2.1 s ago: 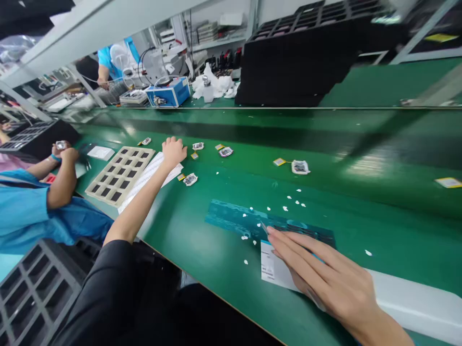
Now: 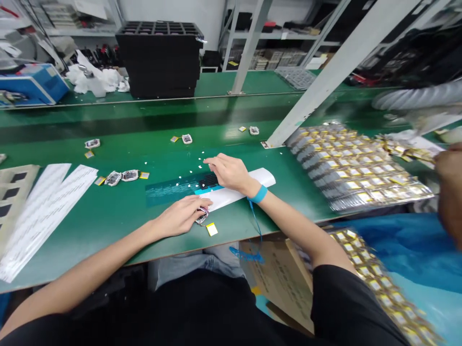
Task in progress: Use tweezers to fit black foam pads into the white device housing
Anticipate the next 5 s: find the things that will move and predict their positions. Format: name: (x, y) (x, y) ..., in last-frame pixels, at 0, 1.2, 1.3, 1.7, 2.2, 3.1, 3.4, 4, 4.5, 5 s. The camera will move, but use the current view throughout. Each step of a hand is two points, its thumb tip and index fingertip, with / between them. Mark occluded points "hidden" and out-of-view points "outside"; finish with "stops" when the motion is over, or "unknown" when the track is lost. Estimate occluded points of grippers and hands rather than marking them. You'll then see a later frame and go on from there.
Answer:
white and purple device housing with battery: (201, 215) (191, 207) (188, 204) (184, 204) (183, 209) (183, 210) (186, 211) (182, 194) (176, 185) (182, 192)
metal tweezers: hidden (223, 187) (232, 196) hidden hidden (219, 184) (218, 188) (206, 188) (213, 187) (200, 205)
long white label backing sheet: (235, 192) (235, 192) (234, 194) (233, 228) (231, 197) (228, 192) stops
left hand: (203, 212)/(210, 213) (192, 199)/(198, 199) (189, 196)/(195, 196) (188, 199)/(194, 198) (188, 201)/(194, 201) (188, 207)/(195, 207) (187, 208)/(194, 209) (184, 198)/(191, 195) (188, 189)/(184, 190) (189, 196)/(194, 193)
right hand: (208, 165)/(202, 163) (215, 194)/(214, 182) (224, 201)/(222, 188) (241, 238)/(226, 219) (243, 197)/(226, 189) (216, 185)/(210, 177) (211, 186)/(206, 178) (204, 182)/(198, 178) (208, 179)/(196, 176) (193, 193)/(190, 194)

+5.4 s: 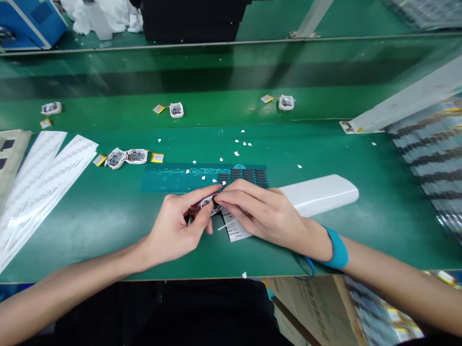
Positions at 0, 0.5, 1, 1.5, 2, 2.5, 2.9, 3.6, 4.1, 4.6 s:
white and purple device housing with battery: (209, 204) (212, 214) (207, 210) stops
metal tweezers: (230, 223) (241, 213) (245, 221) (247, 222) (277, 152) (292, 212) (289, 211) (281, 226) (245, 222) (250, 225)
left hand: (216, 205)/(225, 192) (226, 210)/(229, 212) (221, 203)/(223, 207) (224, 198)/(220, 207) (218, 201)/(221, 203) (217, 209)/(227, 202) (217, 207)/(227, 201) (216, 205)/(224, 200) (218, 201)/(221, 204) (216, 206)/(213, 200)
right hand: (228, 201)/(217, 202) (232, 192)/(223, 194) (226, 196)/(218, 193) (228, 195)/(212, 193) (266, 153)/(247, 123) (263, 205)/(231, 200) (253, 206)/(231, 205) (252, 232)/(226, 227) (240, 205)/(219, 202) (242, 197)/(224, 197)

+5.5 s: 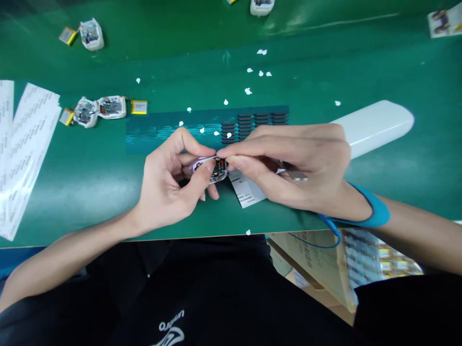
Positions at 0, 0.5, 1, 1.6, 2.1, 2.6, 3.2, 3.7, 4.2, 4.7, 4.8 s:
white and purple device housing with battery: (211, 169) (216, 175) (240, 204) (239, 195) (239, 189) (231, 176) (236, 174) (236, 172) (233, 172) (229, 175) (229, 173)
metal tweezers: (285, 171) (278, 162) (337, 101) (266, 116) (310, 77) (302, 101) (295, 102) (293, 99) (295, 99) (294, 105) (342, 77)
small white sticker label: hidden hidden hidden (242, 166) (248, 146) (231, 176) (227, 172) (227, 171) (224, 168) hidden hidden
left hand: (226, 161)/(208, 167) (233, 184)/(229, 170) (239, 203)/(237, 203) (238, 196)/(236, 194) (236, 190)/(247, 185) (228, 191)/(247, 171) (243, 187)/(248, 160) (242, 187)/(246, 159) (232, 179)/(248, 157) (235, 177)/(243, 162) (236, 174)/(241, 160)
right hand: (228, 160)/(222, 165) (220, 167)/(233, 172) (256, 108)/(257, 126) (236, 147)/(254, 166) (275, 88)/(272, 118) (274, 91)/(248, 122) (260, 117)/(252, 147) (255, 116)/(252, 146) (249, 119)/(249, 150) (257, 120)/(251, 150) (287, 79)/(270, 121)

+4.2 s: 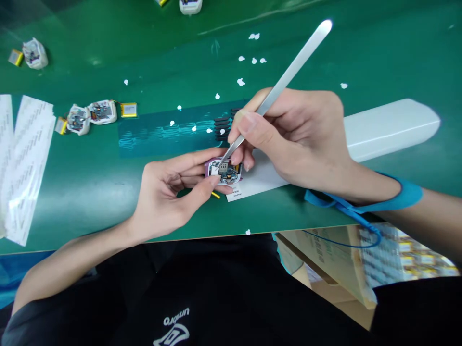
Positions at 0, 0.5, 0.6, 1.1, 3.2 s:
white and purple device housing with battery: (224, 172) (221, 175) (220, 174) (217, 155) (171, 131)
metal tweezers: (276, 90) (275, 98) (328, 60) (274, 75) (270, 201)
left hand: (224, 180)/(238, 156) (227, 177)/(235, 160) (227, 175)/(233, 159) (214, 150)/(220, 154) (181, 134)/(163, 144)
right hand: (226, 118)/(236, 149) (233, 119)/(236, 150) (264, 69)/(254, 117) (234, 99)/(238, 117) (239, 168)/(205, 174)

